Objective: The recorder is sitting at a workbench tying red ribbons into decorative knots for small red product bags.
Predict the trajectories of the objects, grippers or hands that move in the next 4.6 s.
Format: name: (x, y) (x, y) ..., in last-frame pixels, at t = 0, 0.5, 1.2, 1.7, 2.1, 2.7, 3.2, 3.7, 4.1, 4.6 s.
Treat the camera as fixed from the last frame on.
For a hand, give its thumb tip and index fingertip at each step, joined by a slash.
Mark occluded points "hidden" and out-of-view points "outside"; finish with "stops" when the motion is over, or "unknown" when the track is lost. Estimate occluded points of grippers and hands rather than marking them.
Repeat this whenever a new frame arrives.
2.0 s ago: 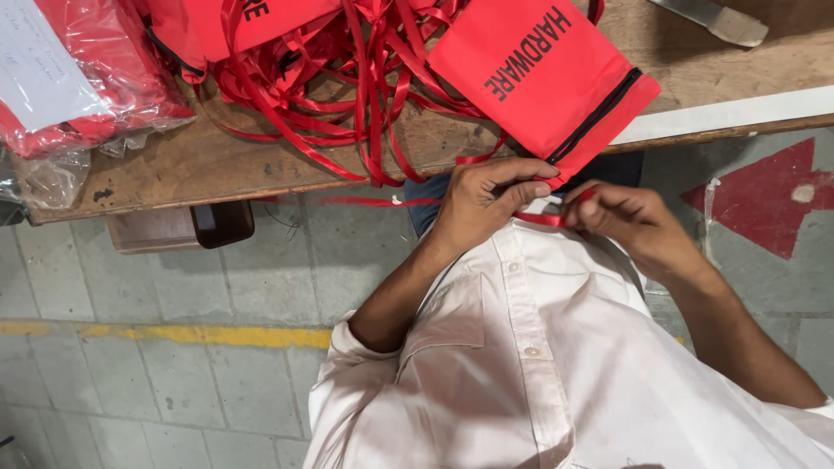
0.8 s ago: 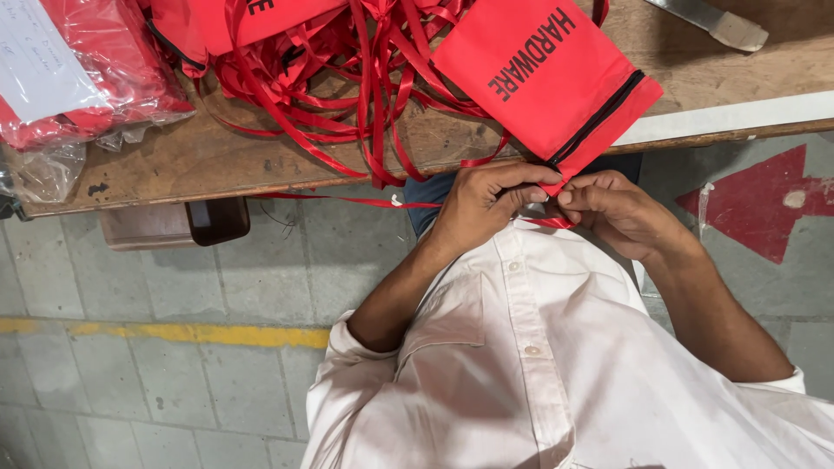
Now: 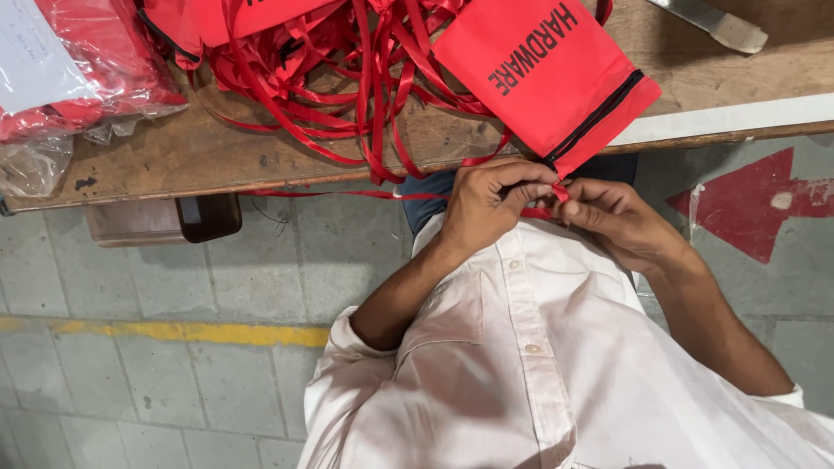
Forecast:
red HARDWARE zipper bag: (545, 74) (550, 77) (548, 71) (546, 70) (551, 72) (553, 69) (535, 71) (538, 68) (538, 68) (507, 66)
red satin ribbon: (545, 211) (548, 218) (544, 212) (547, 213) (551, 210) (530, 196) (520, 182) (520, 193) (515, 197) (502, 179)
left hand: (545, 184)/(551, 173) (537, 191)/(540, 168) (533, 168)/(531, 151) (519, 160)/(507, 132) (529, 162)/(517, 138) (517, 170)/(498, 152) (525, 194)/(503, 164) (517, 203)/(517, 187) (509, 203)/(512, 191) (489, 189)/(510, 192)
right hand: (572, 208)/(557, 212) (573, 193)/(557, 202) (561, 184)/(541, 178) (552, 183)/(543, 171) (558, 172)/(547, 171) (567, 192)/(576, 198) (539, 167)/(537, 145) (530, 165)/(528, 141) (526, 164)/(524, 141) (530, 138)/(541, 128)

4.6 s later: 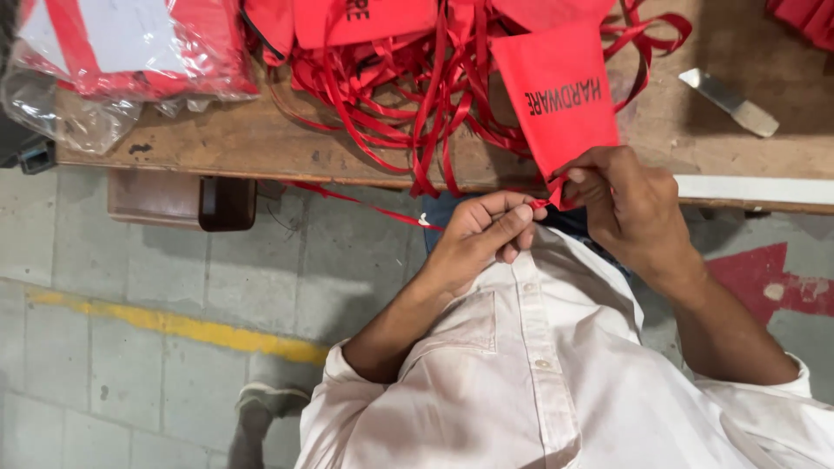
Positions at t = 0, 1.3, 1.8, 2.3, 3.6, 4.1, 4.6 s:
red HARDWARE zipper bag: (560, 111) (547, 152) (510, 232) (522, 203) (583, 212) (567, 247) (563, 249)
red satin ribbon: (538, 205) (543, 201) (568, 197) (572, 190) (624, 174) hidden hidden
left hand: (524, 213)/(541, 219) (544, 221)/(533, 195) (561, 198)/(558, 170) (558, 197)/(558, 180) (548, 224)/(548, 222) (570, 191)/(586, 168) (533, 227)/(529, 198)
right hand: (570, 173)/(581, 166) (551, 186)/(548, 172) (588, 154)/(561, 158) (563, 200)/(563, 176) (664, 144)/(681, 149) unknown

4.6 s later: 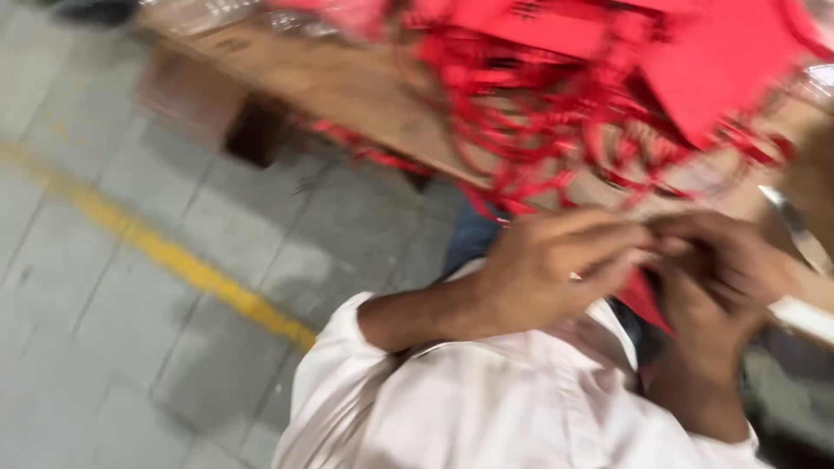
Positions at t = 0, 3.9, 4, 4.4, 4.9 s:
red satin ribbon: hidden (638, 192) (620, 185) (595, 178) (617, 183)
left hand: (639, 267)/(651, 240) (608, 207)/(609, 192) (595, 203)/(598, 194) (583, 195)/(588, 179) (596, 189)/(600, 186)

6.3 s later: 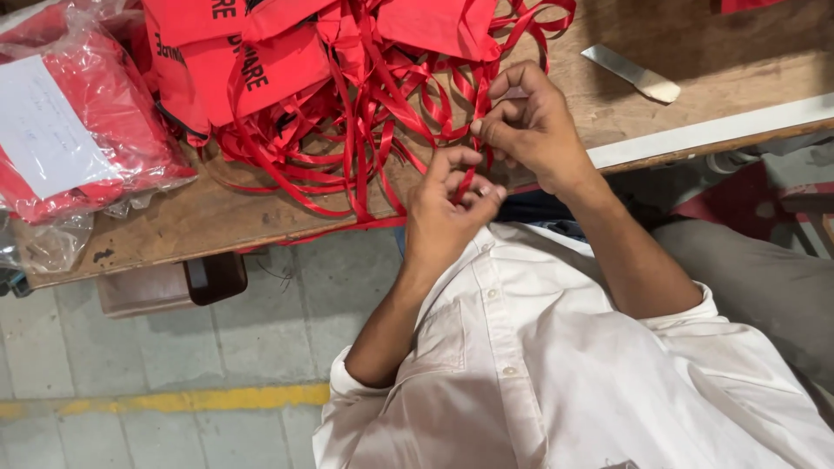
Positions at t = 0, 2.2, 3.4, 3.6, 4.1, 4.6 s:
metal knife with taped handle: (631, 74) (631, 74) (631, 74) (634, 63) (576, 193) (489, 218)
red satin ribbon: (469, 169) hidden (448, 188) (429, 208) (469, 223) (484, 228)
left hand: (495, 181)/(473, 156) (338, 264)/(334, 255) (458, 217)/(440, 177) (433, 247)/(411, 208) (466, 275)/(450, 237) (481, 272)/(434, 206)
right hand: (477, 121)/(495, 95) (536, 113)/(540, 108) (640, 91)/(671, 70) (658, 95)/(679, 84) (593, 189)/(601, 184) (533, 232)/(531, 213)

